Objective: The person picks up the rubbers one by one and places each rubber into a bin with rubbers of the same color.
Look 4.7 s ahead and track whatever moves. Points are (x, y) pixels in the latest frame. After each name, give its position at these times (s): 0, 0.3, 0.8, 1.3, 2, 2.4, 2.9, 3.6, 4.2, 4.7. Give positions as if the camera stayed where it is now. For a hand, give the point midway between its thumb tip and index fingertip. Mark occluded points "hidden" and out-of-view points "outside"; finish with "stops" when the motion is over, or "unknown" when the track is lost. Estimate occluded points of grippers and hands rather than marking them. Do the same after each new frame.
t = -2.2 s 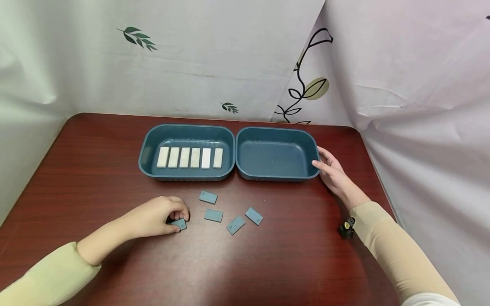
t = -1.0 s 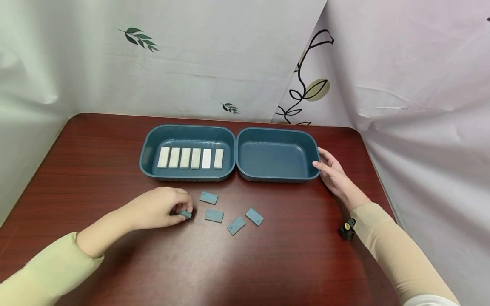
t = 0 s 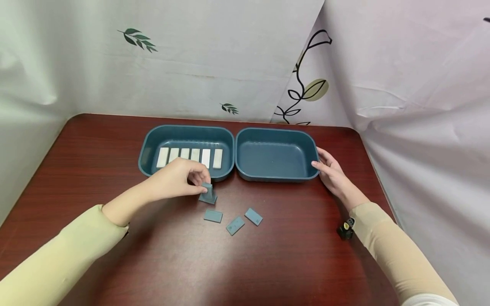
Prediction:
blue-gray rectangular rubber: (207, 190) (215, 178) (225, 155) (237, 144) (251, 146) (252, 149) (251, 153) stops
left hand: (203, 190) (210, 175) (220, 150) (233, 139) (249, 140) (250, 144) (251, 148) (251, 151) (250, 153) (252, 158)

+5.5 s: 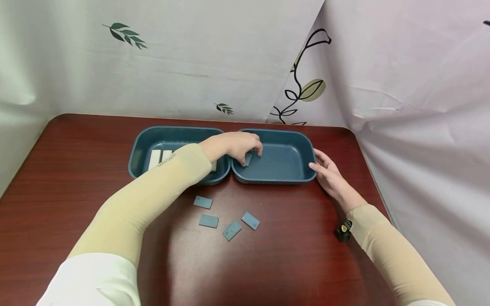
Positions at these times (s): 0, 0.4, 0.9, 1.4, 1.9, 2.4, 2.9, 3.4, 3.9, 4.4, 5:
left hand: (250, 162) (249, 162) (249, 162) (249, 161) (248, 151) (242, 144) (226, 148) (212, 156) (206, 172) (208, 190) (207, 206)

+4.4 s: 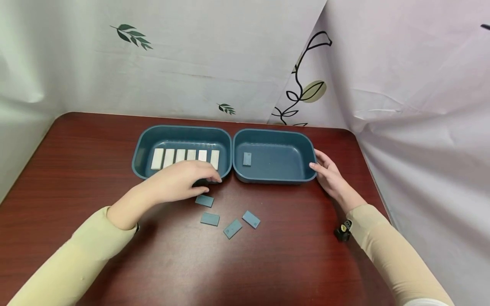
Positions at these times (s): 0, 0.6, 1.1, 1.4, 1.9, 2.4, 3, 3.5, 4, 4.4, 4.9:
left hand: (209, 188) (208, 203) (205, 207) (206, 207) (203, 200) (202, 202) (199, 203) (197, 204) (196, 205) (192, 208) (190, 209)

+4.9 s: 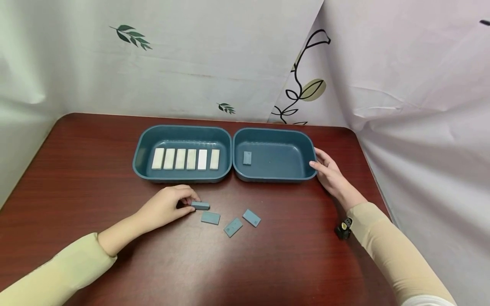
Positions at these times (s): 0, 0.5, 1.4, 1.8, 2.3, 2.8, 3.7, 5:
blue-gray rectangular rubber: (201, 206) (206, 205) (223, 199) (231, 189) (239, 171) (247, 155) (258, 160) (257, 158)
left hand: (191, 208) (198, 205) (217, 200) (227, 188) (234, 166) (241, 150) (257, 154) (258, 150)

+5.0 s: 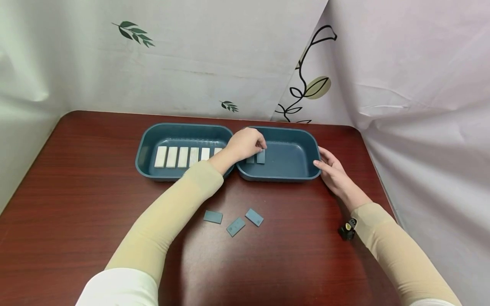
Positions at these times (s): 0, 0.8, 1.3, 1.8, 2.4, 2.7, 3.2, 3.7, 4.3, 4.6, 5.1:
left hand: (262, 148) (260, 149) (261, 154) (261, 156) (261, 157) (261, 157) (261, 157) (260, 156) (264, 150) (265, 151) (261, 159)

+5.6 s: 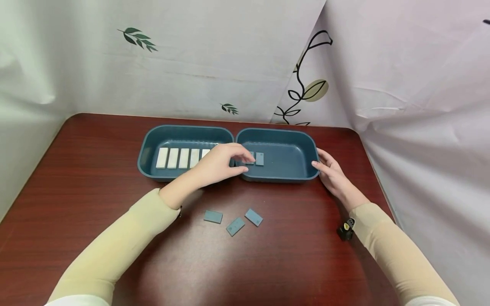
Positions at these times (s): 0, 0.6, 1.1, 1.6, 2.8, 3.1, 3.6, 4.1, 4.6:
left hand: (248, 167) (238, 190) (225, 202) (213, 210) (204, 219) stops

